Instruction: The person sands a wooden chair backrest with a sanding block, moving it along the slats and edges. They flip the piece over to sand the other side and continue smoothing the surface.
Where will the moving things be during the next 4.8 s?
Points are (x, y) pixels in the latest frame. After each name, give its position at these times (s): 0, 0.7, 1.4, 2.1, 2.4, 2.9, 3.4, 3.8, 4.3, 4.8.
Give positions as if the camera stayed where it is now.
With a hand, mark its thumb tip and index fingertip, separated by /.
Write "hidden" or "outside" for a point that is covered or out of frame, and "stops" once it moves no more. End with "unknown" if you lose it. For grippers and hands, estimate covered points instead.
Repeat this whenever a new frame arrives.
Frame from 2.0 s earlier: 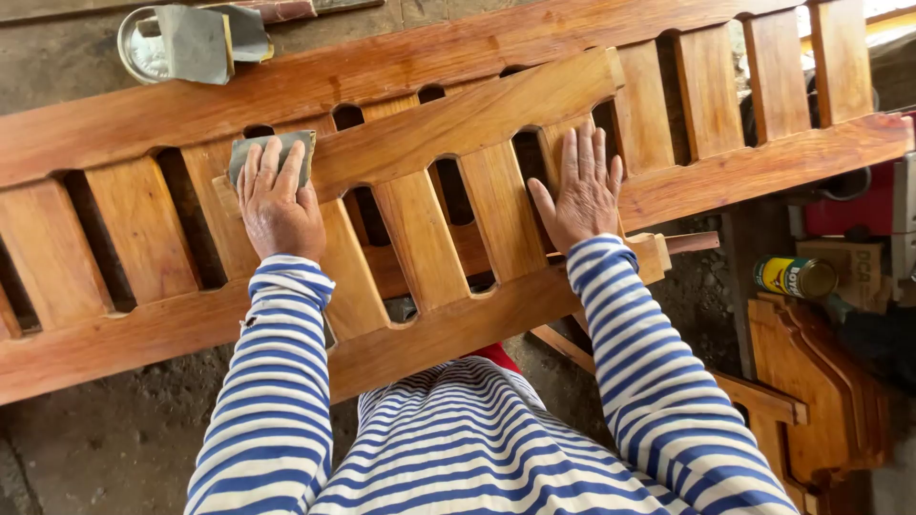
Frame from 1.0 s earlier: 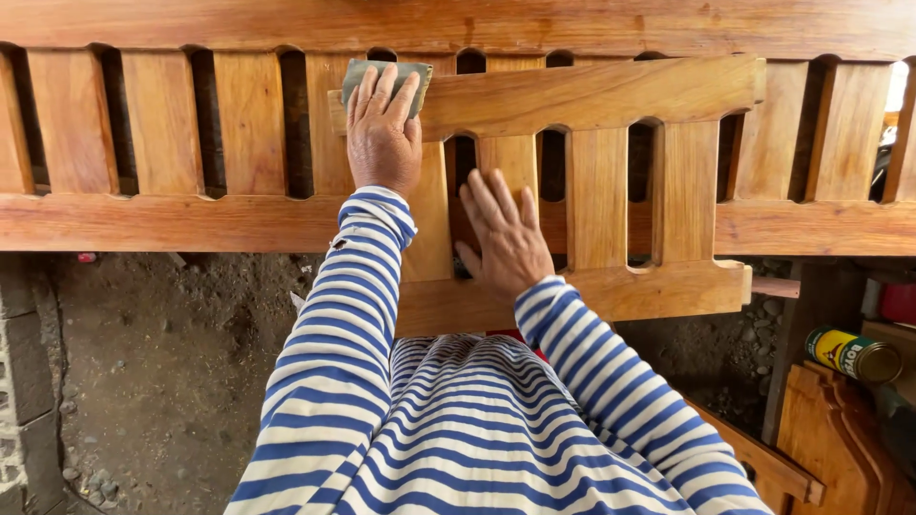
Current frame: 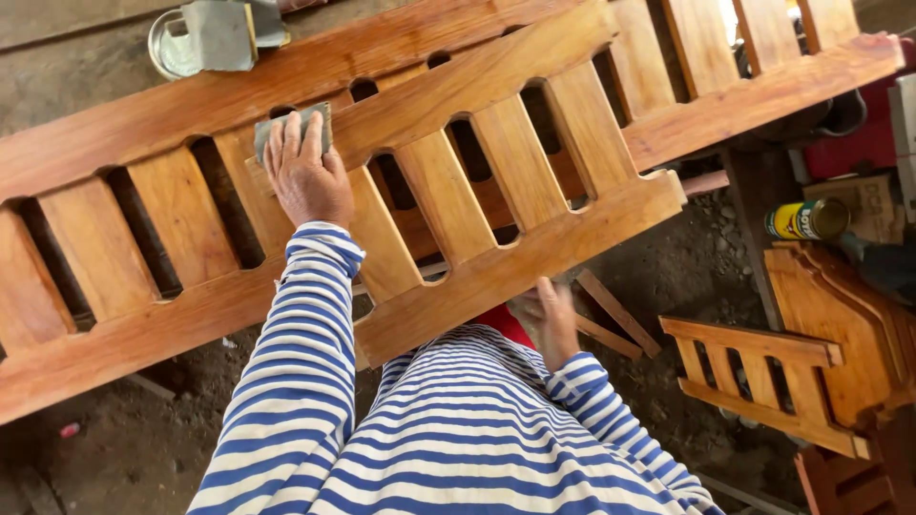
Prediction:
short slatted wooden chair backrest: (469, 179) (492, 189) (525, 199) (528, 216) (531, 205) (519, 163) (525, 137) (545, 125) (566, 115) (580, 107)
gray sandpaper pad: (293, 134) (303, 137) (341, 170) (342, 186) (342, 188) (331, 182) (361, 195) (415, 189) (408, 176) (462, 241)
left hand: (329, 149)/(317, 115) (323, 138)/(332, 116) (348, 175)/(353, 153) (357, 190)/(361, 172) (354, 196)/(354, 178) (344, 185)/(344, 165) (390, 202)/(382, 179) (443, 200)/(441, 176) (433, 189)/(435, 165) (490, 259)/(494, 237)
right hand: (545, 274)/(535, 278) (515, 300)/(521, 281) (563, 300)/(547, 297) (560, 315)/(572, 347) (567, 309)/(557, 319) (574, 231)/(563, 220) (593, 209)/(590, 214) (633, 180)/(633, 197) (577, 283)/(570, 273) (677, 238)/(670, 247)

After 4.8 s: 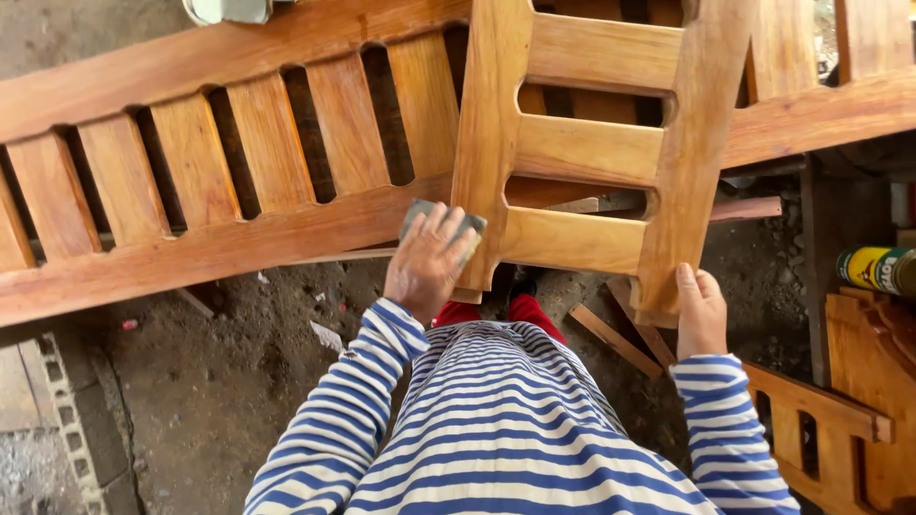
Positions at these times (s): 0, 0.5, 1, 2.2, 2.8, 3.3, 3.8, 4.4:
short slatted wooden chair backrest: (598, 103) (597, 98) (610, 83) (630, 42) (648, 34) (637, 32) stops
gray sandpaper pad: (442, 229) (466, 117) (468, 188) (495, 131) outside outside (509, 35) outside
left hand: (468, 253)/(476, 231) (497, 134)/(501, 110) (495, 209)/(506, 187) (522, 153)/(528, 122) outside outside (530, 64)/(540, 34) outside
right hand: (688, 267)/(680, 275) (629, 175)/(645, 153) (603, 154)/(621, 113) (603, 150)/(618, 105) (620, 132)/(621, 97) (613, 128)/(617, 96) (606, 133)/(611, 98) (609, 121)/(616, 93)

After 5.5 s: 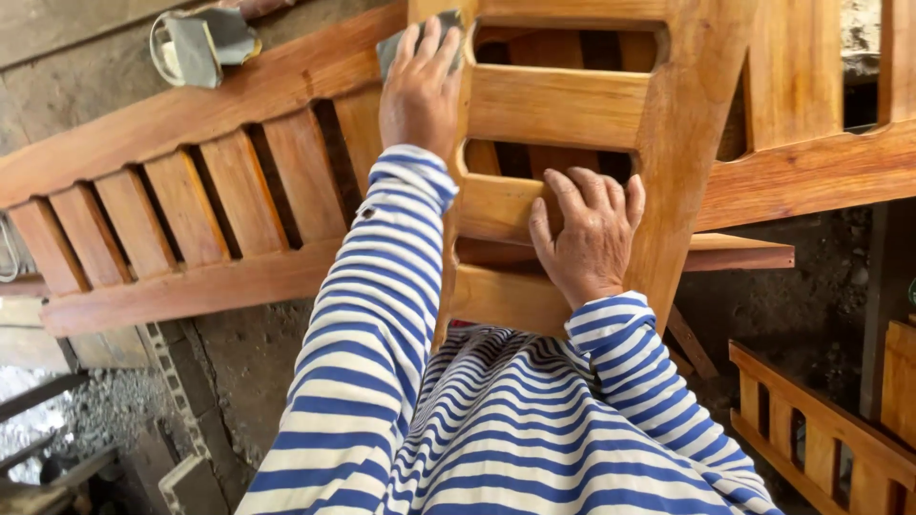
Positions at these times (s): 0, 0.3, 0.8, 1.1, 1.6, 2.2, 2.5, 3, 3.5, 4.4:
short slatted wooden chair backrest: (558, 122) (561, 122) (550, 138) (559, 131) (532, 161) (473, 198) (482, 180) (486, 171) (481, 142) (503, 122)
gray sandpaper pad: (419, 46) (424, 287) (417, 149) (425, 296) (415, 120) (412, 232) (399, 290) (414, 159) (418, 113) outside
left hand: (459, 64)/(455, 27) (450, 312)/(459, 284) (448, 164)/(448, 135) (446, 318)/(455, 294) (423, 129)/(429, 107) (373, 234)/(397, 220) (370, 270)/(388, 280) (383, 341)/(400, 298) (397, 324)/(402, 308) (430, 312)/(440, 285)
right hand: (539, 204)/(550, 175) (543, 204)/(552, 173) (539, 206)/(544, 184) (543, 207)/(550, 180) (557, 213)/(558, 186) (418, 244)/(422, 220) (399, 303)/(391, 280) (406, 175)/(405, 148) (422, 134)/(407, 109) outside

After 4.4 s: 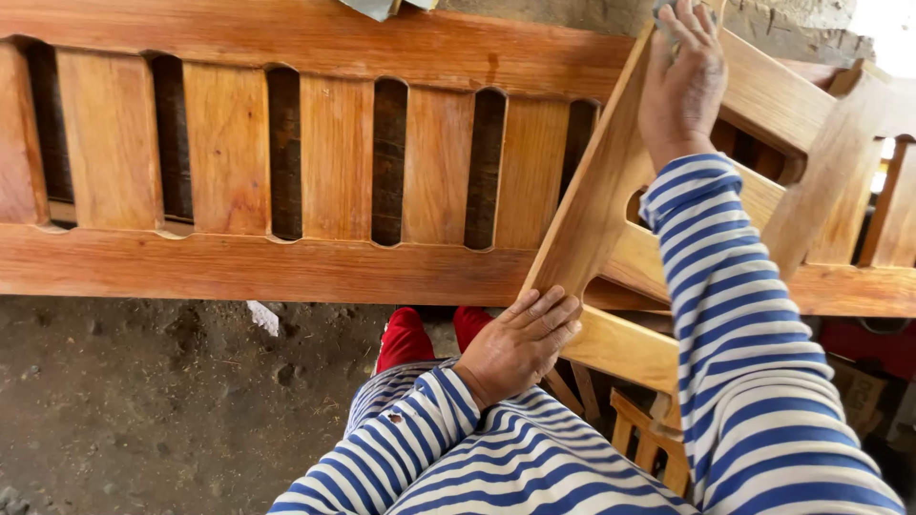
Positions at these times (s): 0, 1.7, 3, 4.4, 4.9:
short slatted wooden chair backrest: (723, 193) (707, 197) (704, 220) (707, 238) (761, 260)
gray sandpaper pad: (676, 14) hidden (558, 297) (562, 389) (664, 392)
left hand: (560, 351)/(580, 324) (557, 351)/(579, 323) (527, 280)/(538, 275) (634, 227)/(633, 191) (689, 389)/(685, 380)

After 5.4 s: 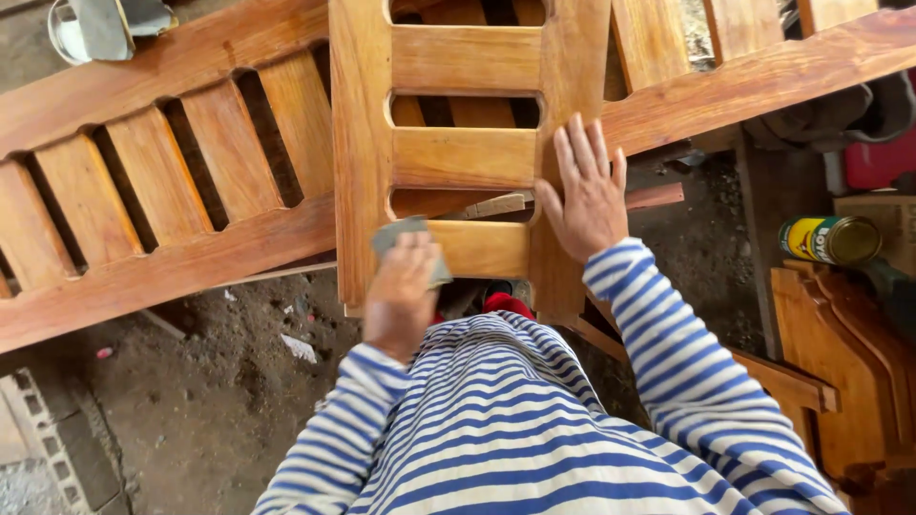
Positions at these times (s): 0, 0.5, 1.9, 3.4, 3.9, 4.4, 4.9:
short slatted wooden chair backrest: (467, 97) (473, 109) (479, 116) (478, 99) stops
gray sandpaper pad: (409, 249) (390, 256) (435, 227) (410, 170) (387, 149) (485, 153) (372, 263)
left hand: (430, 278)/(439, 248) (421, 286)/(427, 261) (465, 247)/(467, 230) (444, 197)/(443, 169) (424, 183)/(427, 158) (495, 191)/(513, 160) (399, 289)/(405, 259)
right hand: (538, 184)/(558, 135) (549, 140)/(565, 87) (550, 139)/(566, 89) (560, 135)/(564, 87) (581, 126)/(567, 89) (581, 127)/(565, 89) (559, 119)/(566, 90)

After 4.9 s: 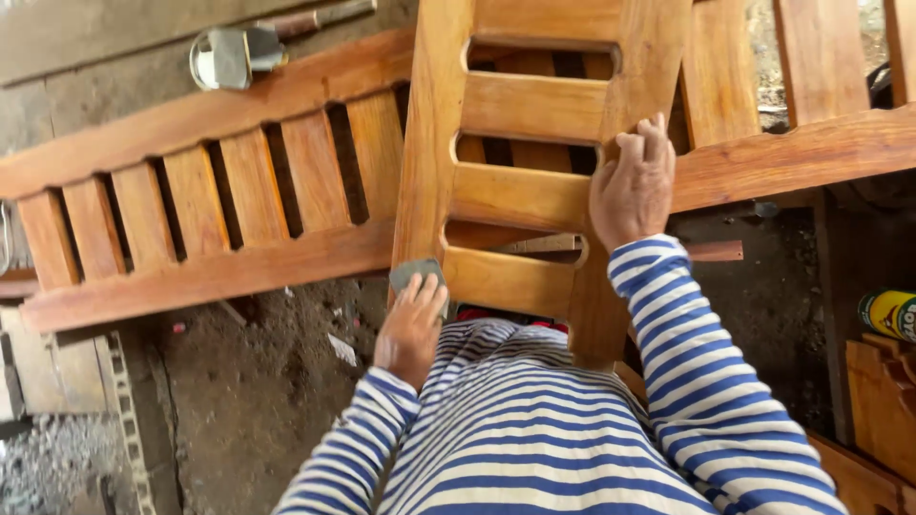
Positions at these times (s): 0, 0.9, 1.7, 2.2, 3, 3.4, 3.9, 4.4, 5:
gray sandpaper pad: (417, 282) (418, 213) (437, 72) (401, 251) (487, 75) (581, 98) (573, 125) (385, 215) (431, 270)
left hand: (438, 309)/(447, 282) (432, 245)/(444, 210) (451, 116)/(461, 74) (421, 283)/(427, 250) (526, 126)/(530, 97) (591, 136)/(606, 98) (583, 159)/(597, 125) (417, 240)/(415, 213) (454, 302)/(465, 272)
right hand: (610, 164)/(619, 139) (589, 146)/(614, 104) (595, 136)/(611, 99) (602, 152)/(619, 115) (598, 229)/(614, 187) (602, 227)/(615, 187) (605, 229)/(615, 190) (606, 234)/(612, 198) (607, 236)/(611, 199)

